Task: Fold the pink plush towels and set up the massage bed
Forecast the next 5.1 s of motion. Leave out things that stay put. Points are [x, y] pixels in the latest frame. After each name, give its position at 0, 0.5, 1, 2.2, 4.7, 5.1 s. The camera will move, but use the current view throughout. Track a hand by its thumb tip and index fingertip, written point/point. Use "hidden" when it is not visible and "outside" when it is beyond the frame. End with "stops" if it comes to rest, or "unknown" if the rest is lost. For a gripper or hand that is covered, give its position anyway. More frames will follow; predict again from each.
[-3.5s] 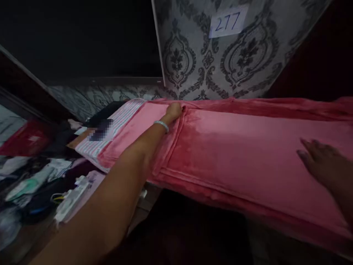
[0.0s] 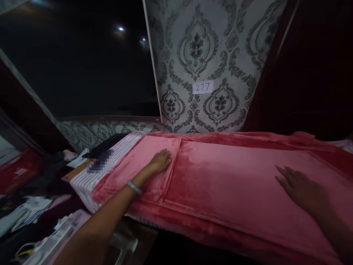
pink plush towel: [226, 177] [226, 177] [226, 177] [226, 177] [205, 166] [209, 171]
left hand: [169, 160]/[170, 152] [182, 148]/[181, 140] [183, 145]/[181, 138] [182, 144]/[181, 138] [229, 184]/[223, 179] [247, 213]/[243, 207]

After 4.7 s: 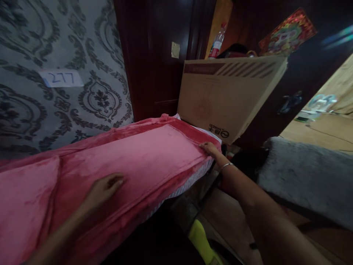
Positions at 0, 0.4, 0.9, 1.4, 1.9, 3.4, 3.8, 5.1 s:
pink plush towel: [97, 180] [100, 182] [103, 181] [91, 188] [75, 197] [63, 209] [51, 214] [35, 219]
left hand: [126, 180]/[125, 178] [147, 189]/[145, 187] [145, 189]/[147, 193] [122, 169]/[125, 168] [116, 162]/[114, 161] unknown

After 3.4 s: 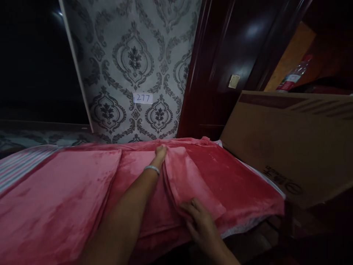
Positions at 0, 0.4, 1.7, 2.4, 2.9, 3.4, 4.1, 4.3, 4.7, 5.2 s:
pink plush towel: [121, 195] [114, 195] [108, 195] [107, 197] [107, 198] [111, 197] stops
right hand: [190, 220]/[176, 207] [156, 223]/[148, 218] [145, 224]/[139, 209] [177, 193]/[175, 182] [169, 169]/[169, 160] [168, 156]/[168, 150] [164, 158]/[166, 154] stops

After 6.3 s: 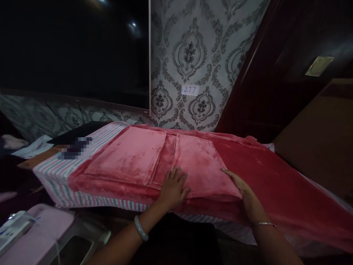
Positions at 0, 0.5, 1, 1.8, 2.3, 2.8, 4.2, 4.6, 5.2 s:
pink plush towel: [163, 162] [149, 161] [137, 159] [138, 162] [136, 153] [164, 153] [191, 163] [191, 161] [181, 158]
left hand: [189, 190]/[187, 175] [145, 155]/[147, 151] [108, 142]/[117, 142] [113, 148]/[116, 143] unknown

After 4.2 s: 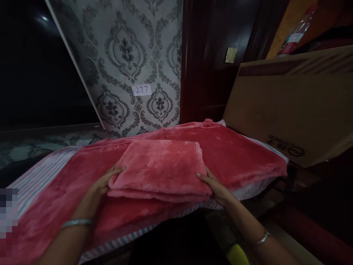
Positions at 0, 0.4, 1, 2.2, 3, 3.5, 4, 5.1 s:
pink plush towel: [161, 169] [155, 172] [152, 167] [152, 167] [153, 170] stops
right hand: [198, 173]/[194, 162] [210, 147]/[203, 139] [189, 159]/[187, 152] [197, 177]/[194, 168] [165, 168]/[166, 156] [171, 170]/[169, 160] unknown

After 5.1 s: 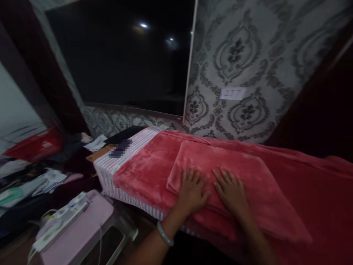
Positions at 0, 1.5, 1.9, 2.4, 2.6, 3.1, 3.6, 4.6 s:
pink plush towel: [229, 180] [207, 179] [207, 178] [200, 171] [201, 171] [204, 170] [207, 171] [207, 171]
left hand: [210, 192]/[208, 177] [166, 160]/[160, 157] [246, 173]/[262, 177] [245, 173]/[260, 176] [249, 170]/[257, 171] [255, 165]/[250, 164] [254, 164]/[250, 164] [251, 167]/[256, 168]
right hand: [217, 183]/[213, 172] [262, 221]/[258, 200] [277, 192]/[274, 180] [264, 179]/[259, 174] [265, 179]/[259, 176] [260, 165]/[257, 168] [266, 168]/[259, 166] [256, 169]/[249, 168]

